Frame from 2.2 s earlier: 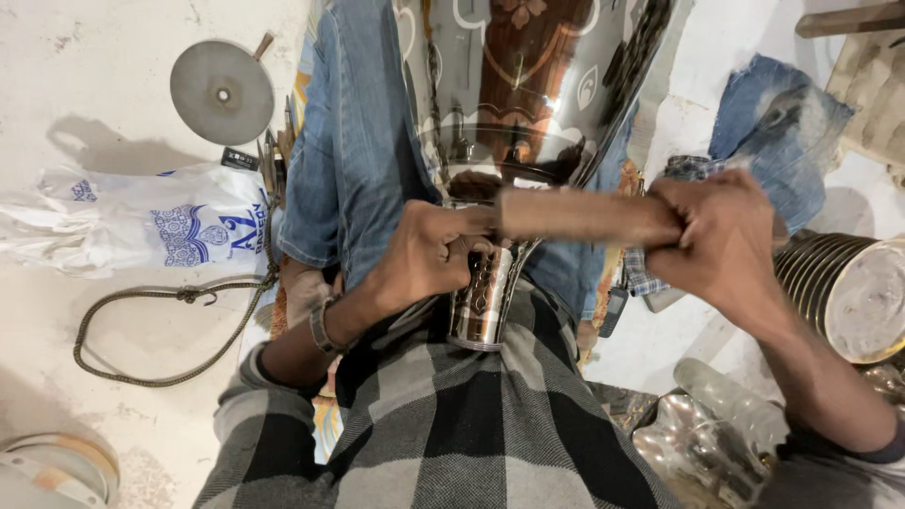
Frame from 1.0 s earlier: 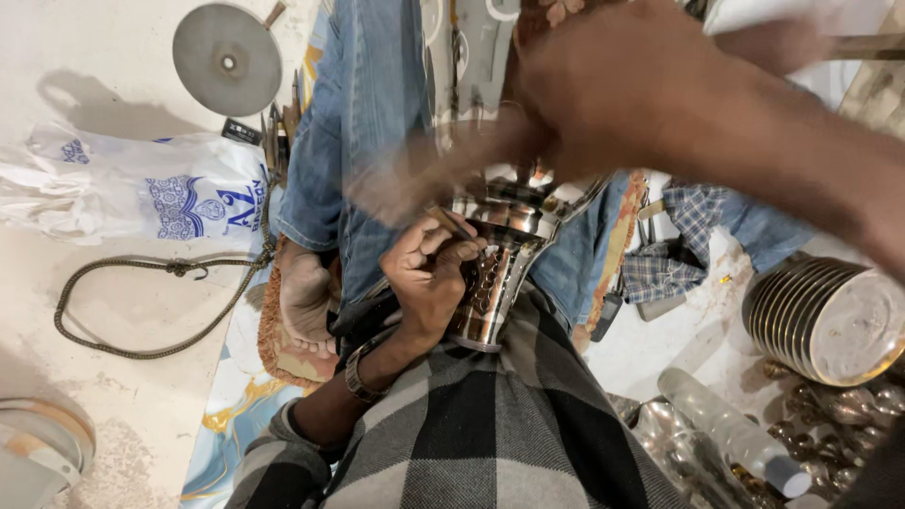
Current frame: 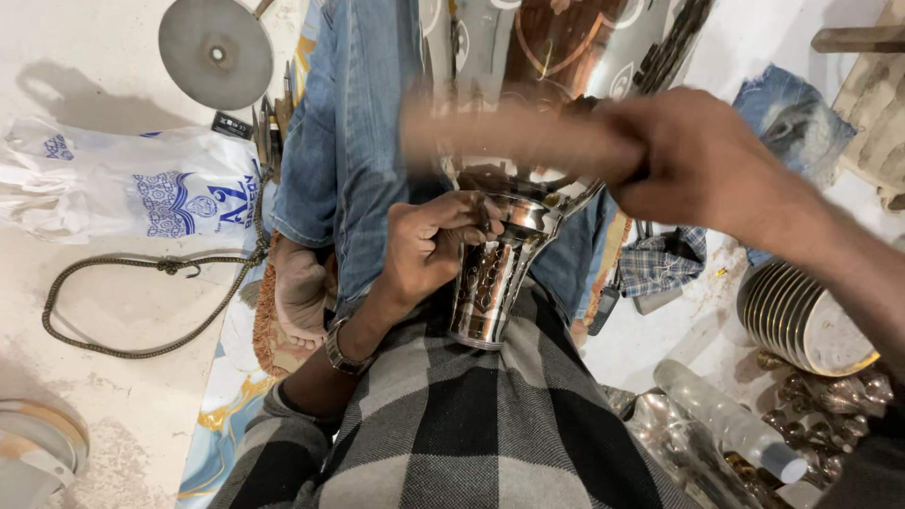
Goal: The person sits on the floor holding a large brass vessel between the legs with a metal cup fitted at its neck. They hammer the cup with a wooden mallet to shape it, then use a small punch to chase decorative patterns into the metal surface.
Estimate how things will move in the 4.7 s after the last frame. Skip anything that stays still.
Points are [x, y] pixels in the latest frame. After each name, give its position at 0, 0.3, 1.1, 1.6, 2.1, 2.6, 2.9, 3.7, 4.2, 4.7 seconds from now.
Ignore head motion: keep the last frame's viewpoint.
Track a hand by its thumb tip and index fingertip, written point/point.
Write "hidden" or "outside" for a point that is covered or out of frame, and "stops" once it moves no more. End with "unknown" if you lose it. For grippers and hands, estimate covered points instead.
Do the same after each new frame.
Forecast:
large engraved metal vessel: [526, 92] [526, 92] [526, 92] [526, 92] [526, 92] [526, 92] [526, 92] [526, 92] [513, 118] [541, 48]
wooden mallet stick: [587, 144] [608, 120] [506, 126] [560, 95] [622, 204] [666, 205] [656, 189] [606, 232] [627, 175] [622, 170]
small metal punch: [484, 216] [466, 211] [444, 216] [486, 213] [521, 227] hidden hidden hidden hidden hidden
left hand: [458, 225]/[492, 205] [455, 227]/[475, 203] [455, 233]/[461, 211] [473, 231]/[485, 195] [466, 255]/[510, 209] [463, 241]/[494, 199] [475, 224]/[496, 200] [338, 158]/[339, 155] [457, 265]/[423, 237] [473, 219]/[432, 173]
right hand: [619, 183]/[603, 146] [598, 146]/[586, 113] [525, 152]/[528, 126] [576, 154]/[568, 120] [641, 248]/[640, 227] [659, 224]/[662, 217] [671, 182]/[672, 182] [591, 232]/[591, 217] [609, 185]/[624, 161] [595, 190]/[634, 169]

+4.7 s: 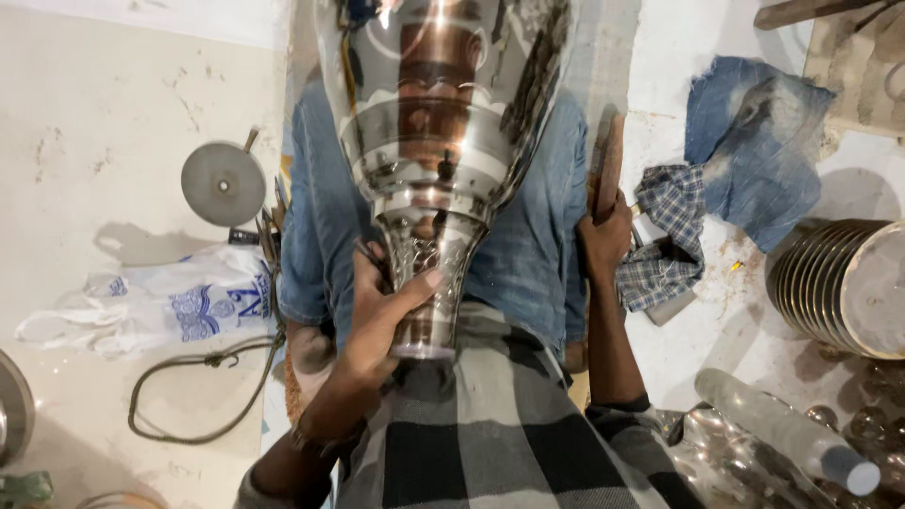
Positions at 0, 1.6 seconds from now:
wooden mallet stick: [608, 187] [579, 173]
right hand: [586, 212]/[621, 183] [498, 203]/[501, 188]

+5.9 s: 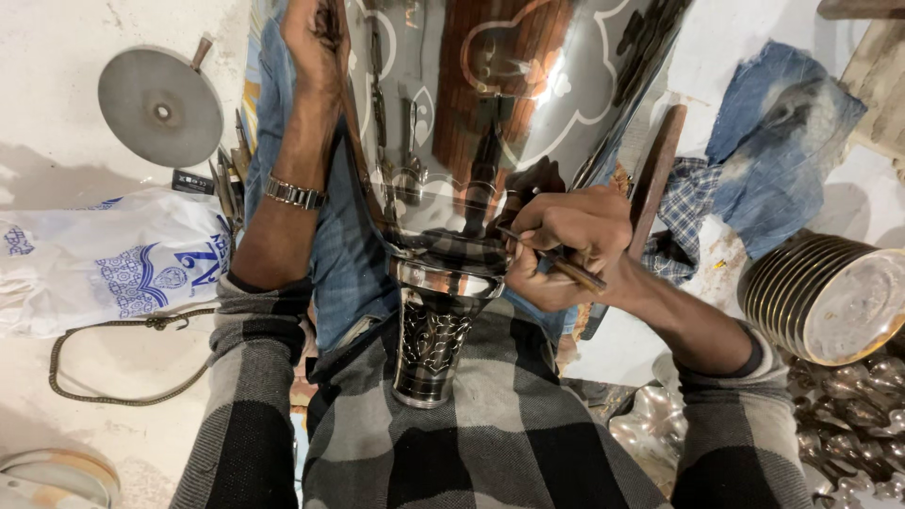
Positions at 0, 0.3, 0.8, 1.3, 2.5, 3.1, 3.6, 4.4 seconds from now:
large engraved metal vessel: hidden hidden hidden [469, 147] [456, 155] stops
small metal punch: [554, 260] [557, 258] [553, 268] [554, 267] [577, 256] [549, 288] [542, 295] [538, 296]
right hand: [521, 236]/[551, 248] [531, 243]/[558, 249] [520, 244]/[540, 257] [527, 255]/[555, 260] [537, 240]/[582, 242] [518, 254]/[535, 265] [508, 262]/[521, 257] [513, 260]/[543, 284]

